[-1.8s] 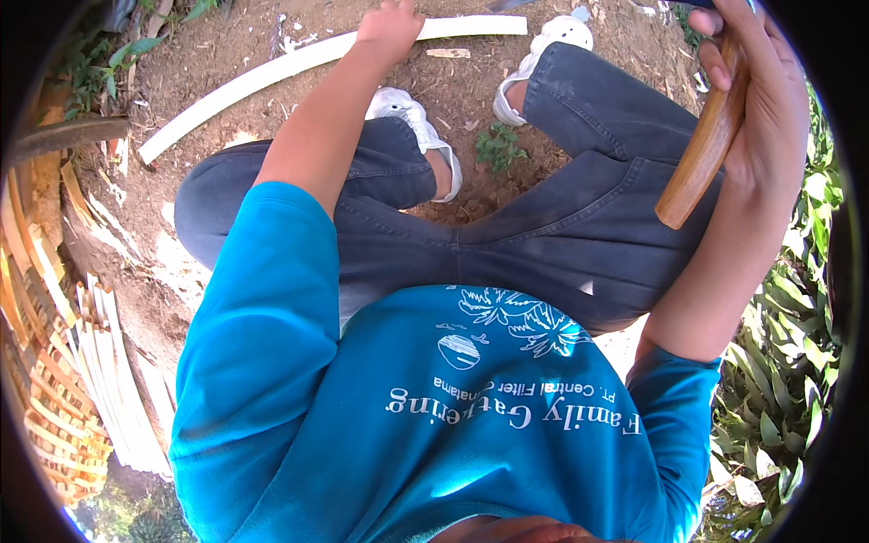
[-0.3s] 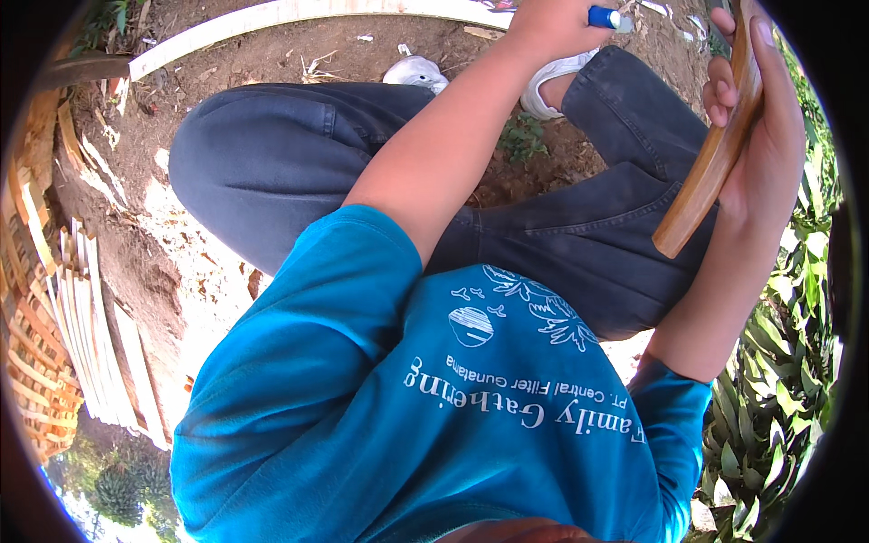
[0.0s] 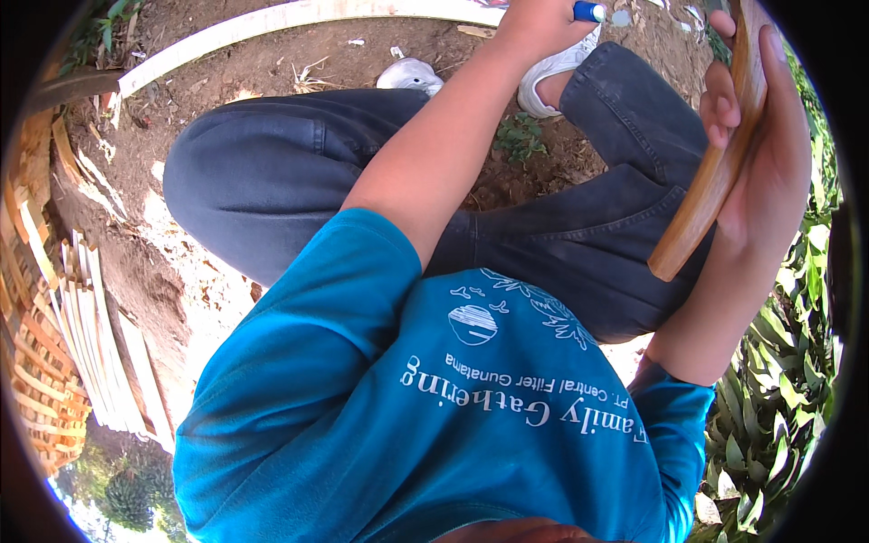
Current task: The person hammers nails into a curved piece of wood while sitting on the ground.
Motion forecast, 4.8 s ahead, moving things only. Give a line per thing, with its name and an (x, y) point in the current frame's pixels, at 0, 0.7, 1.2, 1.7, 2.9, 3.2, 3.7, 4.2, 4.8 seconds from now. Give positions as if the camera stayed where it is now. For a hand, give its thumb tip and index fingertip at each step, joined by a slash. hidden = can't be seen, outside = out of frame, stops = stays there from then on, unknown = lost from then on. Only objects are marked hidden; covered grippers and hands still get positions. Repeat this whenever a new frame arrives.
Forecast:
claw hammer with wooden handle: (733, 143) (704, 122) (685, 144) (654, 114) (613, 97) (642, 108) stops
blue-handled screwdriver: (585, 12) (583, 11) (587, 8) hidden (575, 13) (605, 18) (596, 13) stops
left hand: (587, 18)/(587, 10) (584, 13)/(581, 6) (582, 11)/(580, 5) (584, 7)/outside (574, 16)/(579, 8) (608, 23)/(607, 16) (593, 17)/(597, 6) stops

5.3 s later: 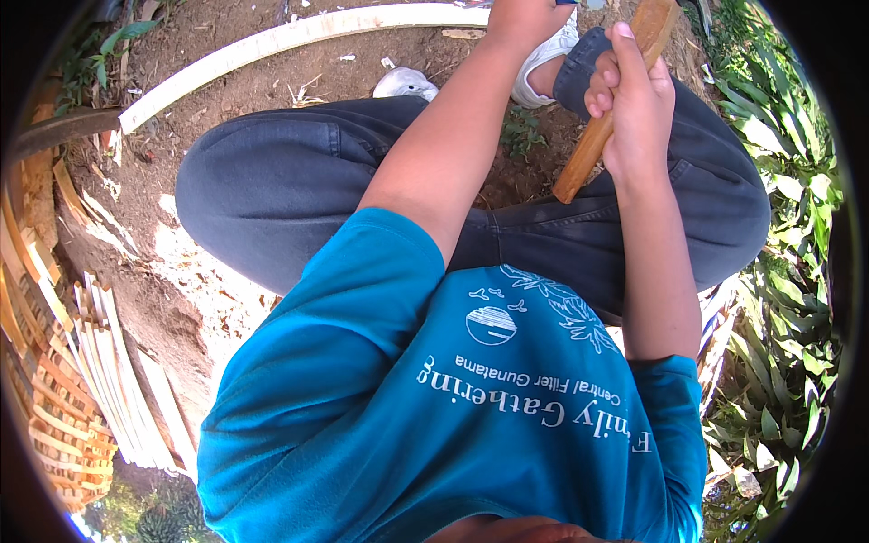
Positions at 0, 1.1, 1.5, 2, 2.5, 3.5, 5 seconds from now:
claw hammer with wooden handle: (623, 84) (624, 86) (585, 93) (623, 79) (664, 108) (664, 93) hidden
blue-handled screwdriver: (563, 3) hidden hidden (546, 4) (588, 9) (579, 1) (585, 6)
left hand: outside (570, 2)/outside (575, 1)/outside (550, 6)/outside (590, 13)/(590, 5) (580, 7)/outside (591, 12)/outside
right hand: (619, 28)/(609, 40) (621, 29)/(611, 41) (572, 51)/(573, 77) (613, 32)/(608, 48) (667, 56)/(652, 63) (669, 47)/(653, 57) unknown

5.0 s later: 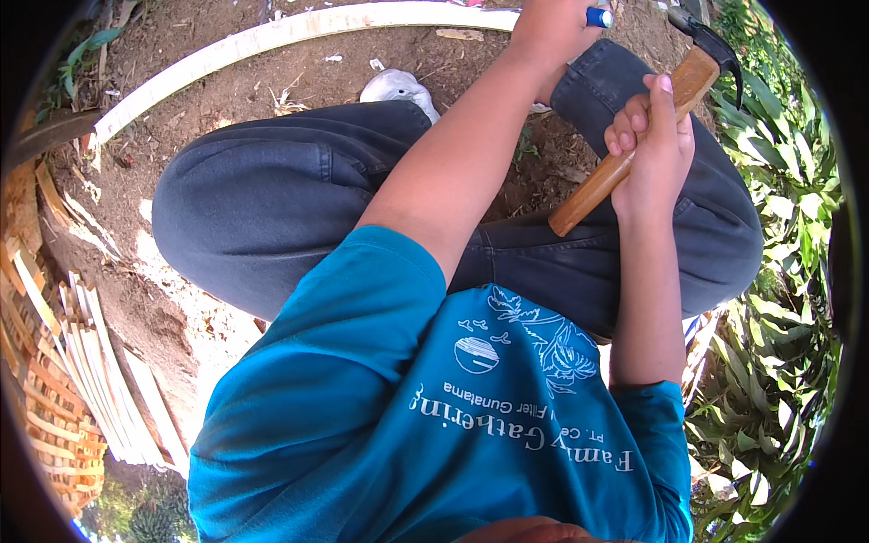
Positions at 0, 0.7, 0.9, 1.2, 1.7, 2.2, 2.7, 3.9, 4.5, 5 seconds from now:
blue-handled screwdriver: (595, 16) (595, 19) (591, 17) (574, 20) (609, 25) (607, 12) (605, 13) (618, 15) stops
left hand: (601, 23)/(601, 10) (595, 25)/(596, 13) (591, 23)/(594, 14) (572, 21)/(578, 13) (608, 29)/(608, 14) (598, 23)/(602, 2) (587, 20)/outside (599, 13)/outside (595, 18)/(618, 1) (596, 18)/(617, 2)

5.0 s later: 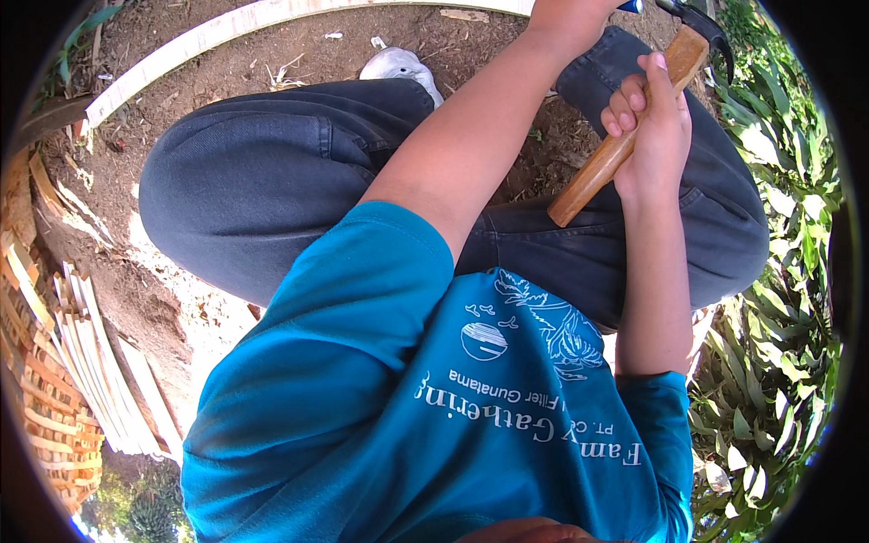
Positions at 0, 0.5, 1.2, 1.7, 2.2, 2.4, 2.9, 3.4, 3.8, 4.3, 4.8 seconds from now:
claw hammer with wooden handle: (642, 110) (650, 114) (632, 100) (630, 98) (630, 99) (623, 101) (619, 98) (628, 97) (641, 103) (670, 110) (656, 111)
blue-handled screwdriver: (627, 4) (629, 6) (618, 6) (614, 2) (611, 6) (609, 4) (607, 7) (586, 71) (601, 50) (618, 31) (612, 26)
left hand: (606, 5)/outside (608, 3)/outside outside (599, 2)/outside (599, 10)/outside (596, 5)/outside (594, 7)/outside (570, 71)/(570, 67) (584, 56)/(585, 43) (617, 36)/(609, 25) (615, 32)/(602, 22)
right hand: (654, 56)/(639, 64) (662, 62)/(654, 82) (638, 49)/(638, 74) (633, 50)/(630, 73) (633, 49)/(634, 73) (630, 55)/(630, 77) (619, 46)/(621, 69) (639, 40)/(625, 42) (659, 43)/(641, 44) (695, 54)/(671, 50) (675, 54)/(654, 54)

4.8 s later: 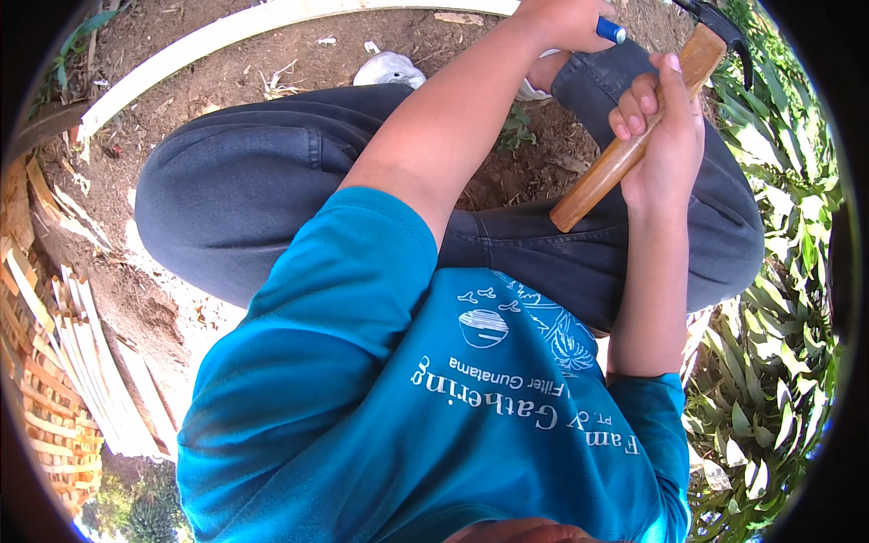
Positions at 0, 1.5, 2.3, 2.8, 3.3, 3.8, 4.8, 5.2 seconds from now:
claw hammer with wooden handle: (649, 118) (590, 127) (745, 149) (688, 144) (675, 144) (666, 151) (611, 130) (607, 133)
blue-handled screwdriver: (607, 29) (597, 33) (669, 8) (614, 26) (620, 24) (616, 24) (608, 10) (611, 12)
left hand: (610, 35)/(596, 25) (599, 45)/(589, 34) (648, 16)/outside (618, 36)/(619, 20) (620, 34)/(630, 12) (616, 34)/(621, 14) (606, 17)/outside (609, 20)/(618, 3)
right hand: (670, 60)/(648, 60) (605, 83)/(600, 100) (781, 98)/(741, 68) (723, 99)/(687, 77) (710, 95)/(675, 75) (701, 100)/(669, 86) (636, 79)/(614, 90) (634, 79)/(612, 89)

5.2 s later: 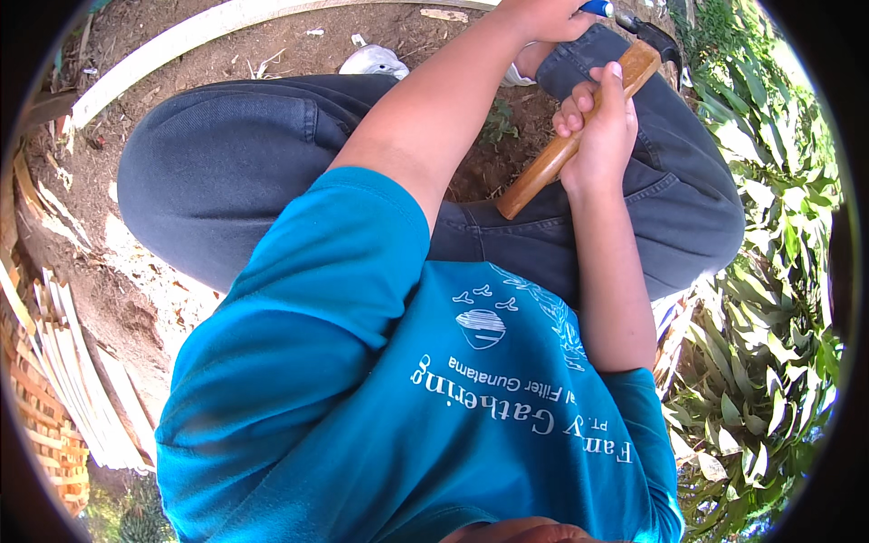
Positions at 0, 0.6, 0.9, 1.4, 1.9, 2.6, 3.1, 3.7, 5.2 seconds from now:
claw hammer with wooden handle: (591, 117) (599, 118) (568, 109) (596, 105) (592, 100) (610, 113) (588, 105) (593, 110) (596, 109)
blue-handled screwdriver: (593, 7) (581, 10) (575, 11) (584, 5) (548, 3) (583, 6) (575, 11) (583, 11) hidden
right hand: (616, 64)/(594, 75) (632, 68)/(610, 76) (592, 56)/(578, 71) (612, 58)/(598, 76) (603, 59)/(589, 76) (623, 65)/(605, 76) (591, 60)/(582, 84) (609, 64)/(591, 77) (613, 60)/(593, 71)

